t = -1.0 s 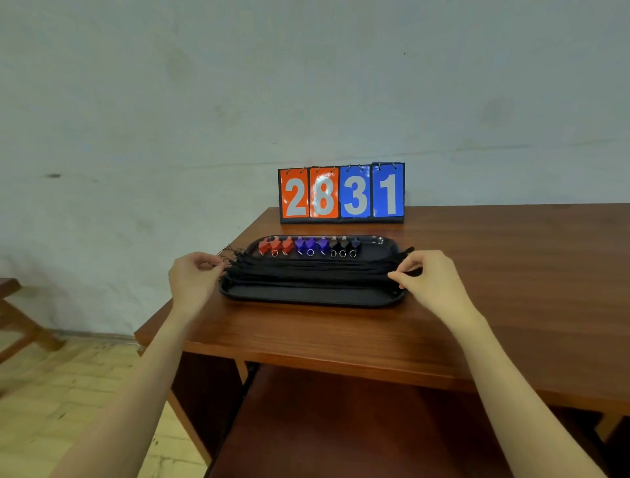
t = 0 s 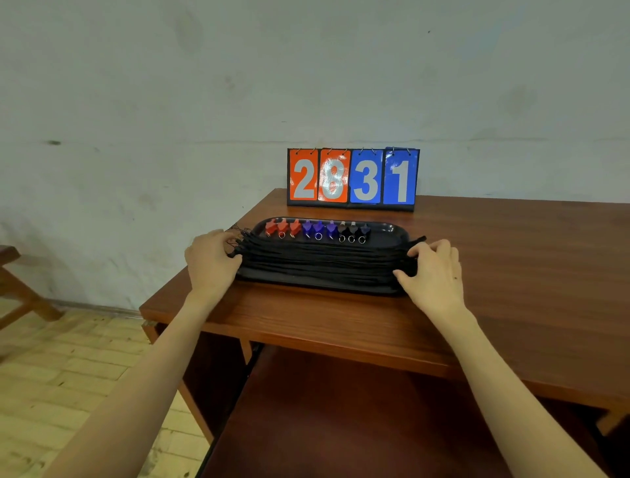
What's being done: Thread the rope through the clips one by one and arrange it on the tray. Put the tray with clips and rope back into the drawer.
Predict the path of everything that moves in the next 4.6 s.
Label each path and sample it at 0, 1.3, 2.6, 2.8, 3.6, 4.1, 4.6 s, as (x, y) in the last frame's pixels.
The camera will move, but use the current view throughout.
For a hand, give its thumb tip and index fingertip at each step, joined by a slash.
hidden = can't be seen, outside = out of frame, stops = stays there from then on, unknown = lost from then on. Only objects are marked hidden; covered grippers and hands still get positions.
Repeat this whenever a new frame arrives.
black tray with clips and ropes: (323, 256) (327, 256) (349, 355) (357, 382) (376, 453) (382, 418) (385, 393)
left hand: (238, 253)/(233, 234) (239, 272)/(242, 283) (197, 447)/(205, 447) outside outside outside outside/(254, 468)
right hand: (397, 269)/(412, 251) (406, 281)/(409, 293) (537, 477)/outside outside outside outside outside

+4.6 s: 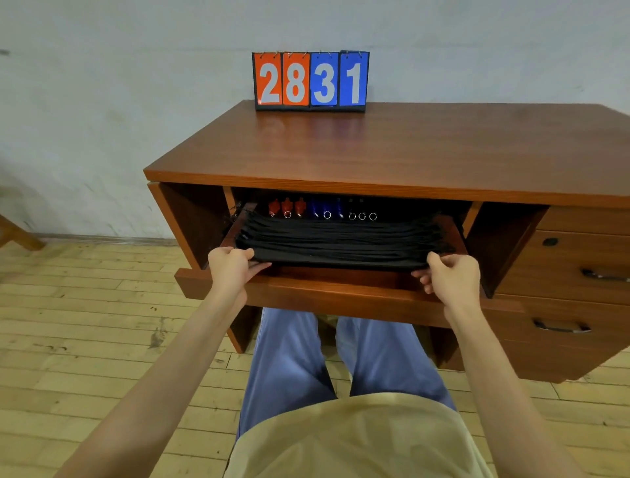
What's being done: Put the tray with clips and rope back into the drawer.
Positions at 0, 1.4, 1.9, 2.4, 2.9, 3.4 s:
wooden sliding drawer: (345, 276) (345, 276) (344, 278) (348, 260) (349, 242) (351, 230)
left hand: (252, 257)/(246, 246) (257, 258)/(241, 254) (264, 279)/(249, 273) (315, 267)/(231, 259) (319, 230)/(244, 230) (318, 213)/(253, 213)
right hand: (433, 254)/(421, 268) (405, 267)/(414, 269) (384, 274)/(413, 257) (380, 251)/(408, 232) (379, 242)/(420, 229) (369, 235)/(407, 225)

